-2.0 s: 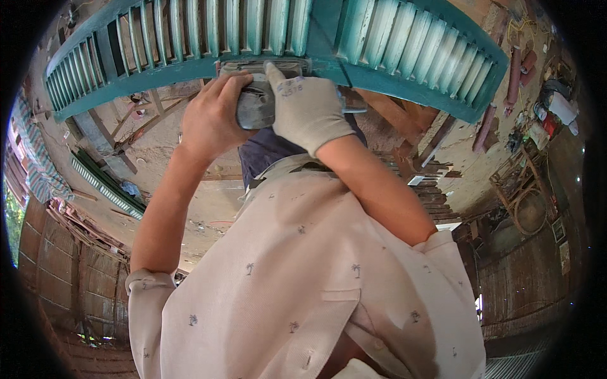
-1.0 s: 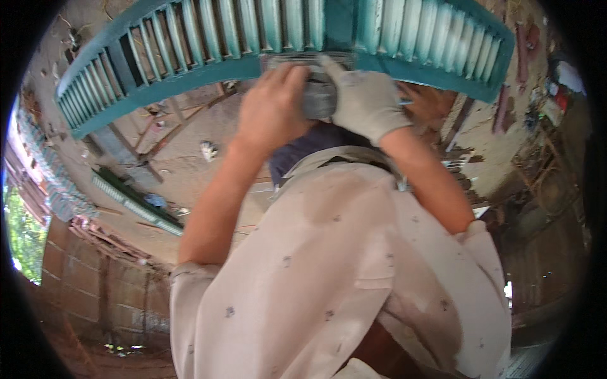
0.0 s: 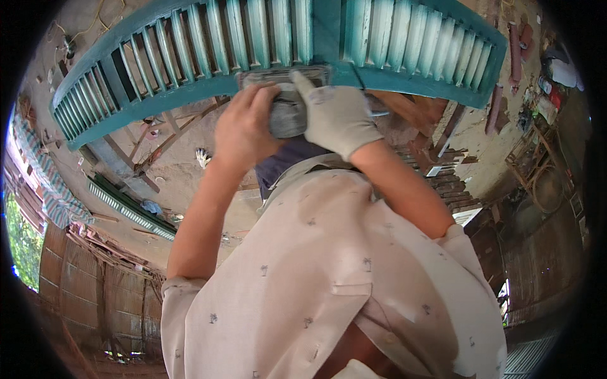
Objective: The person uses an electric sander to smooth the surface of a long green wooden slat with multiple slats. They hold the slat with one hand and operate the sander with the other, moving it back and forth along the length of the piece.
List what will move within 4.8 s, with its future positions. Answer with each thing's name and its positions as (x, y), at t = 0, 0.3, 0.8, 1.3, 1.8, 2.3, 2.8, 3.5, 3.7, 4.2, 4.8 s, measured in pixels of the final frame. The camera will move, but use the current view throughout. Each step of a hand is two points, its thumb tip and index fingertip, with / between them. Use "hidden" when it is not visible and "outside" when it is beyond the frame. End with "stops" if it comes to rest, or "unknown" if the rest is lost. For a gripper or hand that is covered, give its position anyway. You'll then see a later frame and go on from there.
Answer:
gray electric sander: (286, 102) (368, 99) (276, 103) (372, 104) (310, 101) (321, 101) (311, 104) (373, 98) (308, 102) (385, 98) (427, 96)
left hand: (286, 132)/(281, 90) (366, 124)/(369, 97) (281, 130)/(272, 90) (374, 130)/(375, 102) (308, 129)/(307, 88) (318, 129)/(313, 88) (315, 130)/(304, 92) (367, 121)/(376, 95) (303, 130)/(302, 86) (384, 123)/(391, 94) (268, 102)/(270, 67)
right hand: (319, 117)/(302, 77) (390, 120)/(384, 77) (311, 115)/(296, 77) (396, 124)/(387, 82) (340, 118)/(324, 76) (345, 113)/(332, 77) (340, 112)/(317, 79) (398, 123)/(388, 79) (338, 116)/(321, 73) (411, 119)/(398, 79) (446, 117)/(447, 84)

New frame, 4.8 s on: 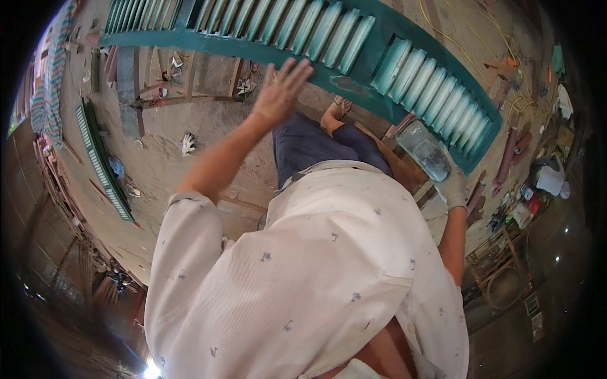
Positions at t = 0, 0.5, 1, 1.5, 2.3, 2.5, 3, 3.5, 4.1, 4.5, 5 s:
gray electric sander: (422, 149) (398, 128) (297, 75) (192, 47) (319, 84) (343, 102) (419, 141) (400, 129) (413, 138) (455, 169) (450, 165)
left hand: (290, 99)/(310, 69) (218, 82)/(197, 61) (272, 67)/(265, 63) (177, 26)/(182, 32) (309, 88)/(321, 63) (321, 104)/(334, 77) (416, 158)/(427, 135) (395, 149)/(408, 122) (409, 156)/(424, 133) (453, 188)/(467, 171) (448, 184)/(463, 166)
right hand: (433, 171)/(442, 142) (412, 151)/(417, 118) (323, 92)/(327, 62) (198, 60)/(214, 40) (338, 83)/(352, 59) (350, 108)/(368, 96) (430, 150)/(429, 147) (410, 143)/(411, 143) (420, 153)/(420, 152) (459, 183)/(458, 179) (455, 180)/(454, 177)

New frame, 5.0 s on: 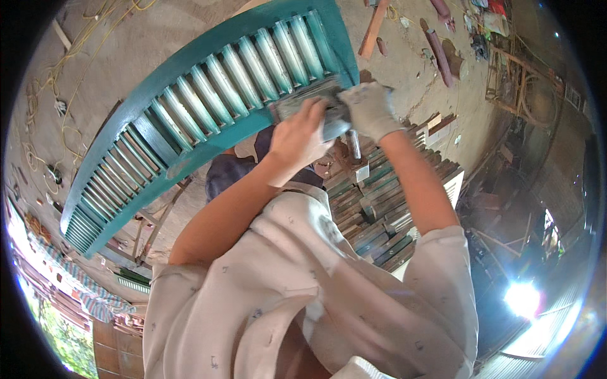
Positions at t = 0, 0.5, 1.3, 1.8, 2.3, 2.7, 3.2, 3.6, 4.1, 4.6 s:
gray electric sander: (321, 108) (333, 103) (258, 143) (275, 135) (211, 169) (258, 142) (200, 175) (270, 136) (239, 156) (226, 164)
left hand: (329, 134)/(324, 103) (339, 131)/(338, 98) (264, 170)/(254, 139) (282, 162)/(269, 129) (219, 194)/(205, 164) (260, 172)/(249, 141) (204, 199)/(192, 170) (275, 161)/(261, 132) (244, 182)/(229, 152) (230, 188)/(218, 157)
right hand: (349, 108)/(346, 104) (357, 104)/(355, 98) (286, 139)/(286, 135) (303, 128)/(299, 121) (238, 162)/(239, 156) (282, 139)/(282, 134) (229, 173)/(231, 167) (300, 126)/(296, 122) (264, 150)/(259, 141) (249, 157)/(248, 152)

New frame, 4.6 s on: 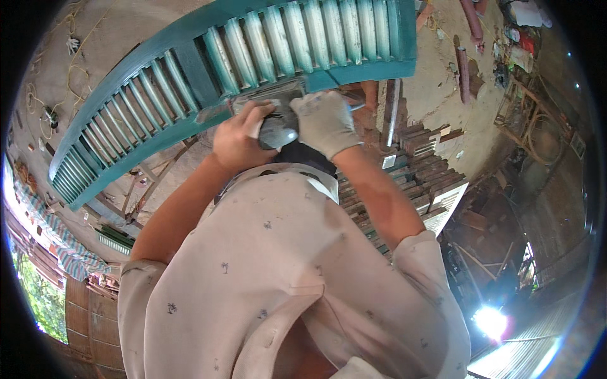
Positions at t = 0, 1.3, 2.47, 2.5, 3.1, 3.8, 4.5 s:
gray electric sander: (275, 118) (322, 99) (405, 93) (404, 92) (410, 87) (374, 101) (384, 92)
left hand: (273, 145)/(273, 108) (328, 123)/(327, 92) (416, 113)/(416, 78) (413, 115)/(414, 80) (424, 112)/(417, 76) (379, 126)/(384, 90) (388, 117)/(392, 82)
right hand: (300, 117)/(299, 112) (338, 100)/(339, 98) (424, 83)/(422, 85) (420, 87)/(419, 88) (428, 77)/(428, 79) (391, 101)/(391, 101) (402, 96)/(399, 94)

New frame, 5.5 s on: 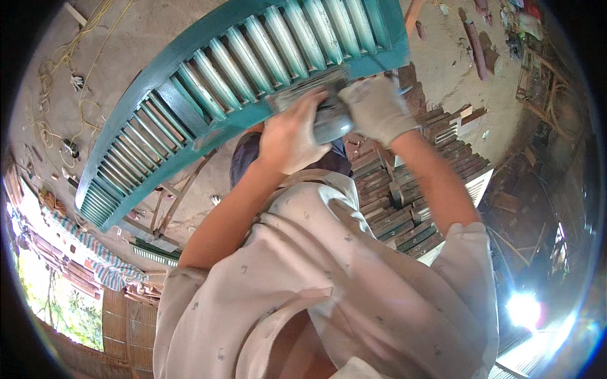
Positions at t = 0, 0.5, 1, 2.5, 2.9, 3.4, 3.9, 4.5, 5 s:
gray electric sander: (322, 107) (264, 130) (410, 77) (412, 77) (348, 96) (251, 148) (375, 181) (362, 171) (403, 137)
left hand: (324, 140)/(324, 93) (267, 158)/(258, 121) (411, 104)/(412, 71) (414, 104)/(413, 70) (352, 124)/(346, 85) (225, 164)/(212, 136) (326, 95)/(343, 68) (196, 164)/(181, 142) (196, 153)/(185, 142)
right hand: (352, 106)/(351, 102) (292, 129)/(294, 126) (432, 83)/(428, 69) (433, 83)/(424, 70) (376, 98)/(371, 91) (280, 158)/(282, 151) (363, 200)/(365, 198) (352, 194)/(353, 188) (388, 159)/(390, 153)

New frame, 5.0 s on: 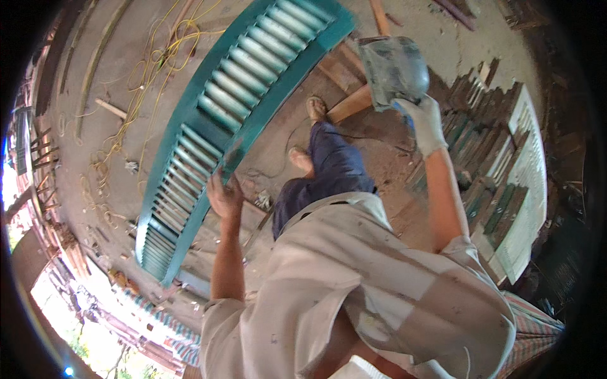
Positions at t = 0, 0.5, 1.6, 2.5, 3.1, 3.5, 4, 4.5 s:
gray electric sander: (394, 72) (343, 8) outside outside (345, 3) outside (356, 5) outside
green louvered wooden shutter: (201, 152) (208, 145) (223, 142) (218, 144) (217, 140) (217, 144) stops
left hand: (232, 175)/(220, 165) (199, 82)/(188, 88) (207, 84)/(202, 95) (198, 83)/(198, 94) (200, 80)/(199, 90) stops
right hand: (395, 99)/(397, 97) (351, 23)/(370, 11) outside outside (346, 7)/outside outside (354, 8)/outside outside

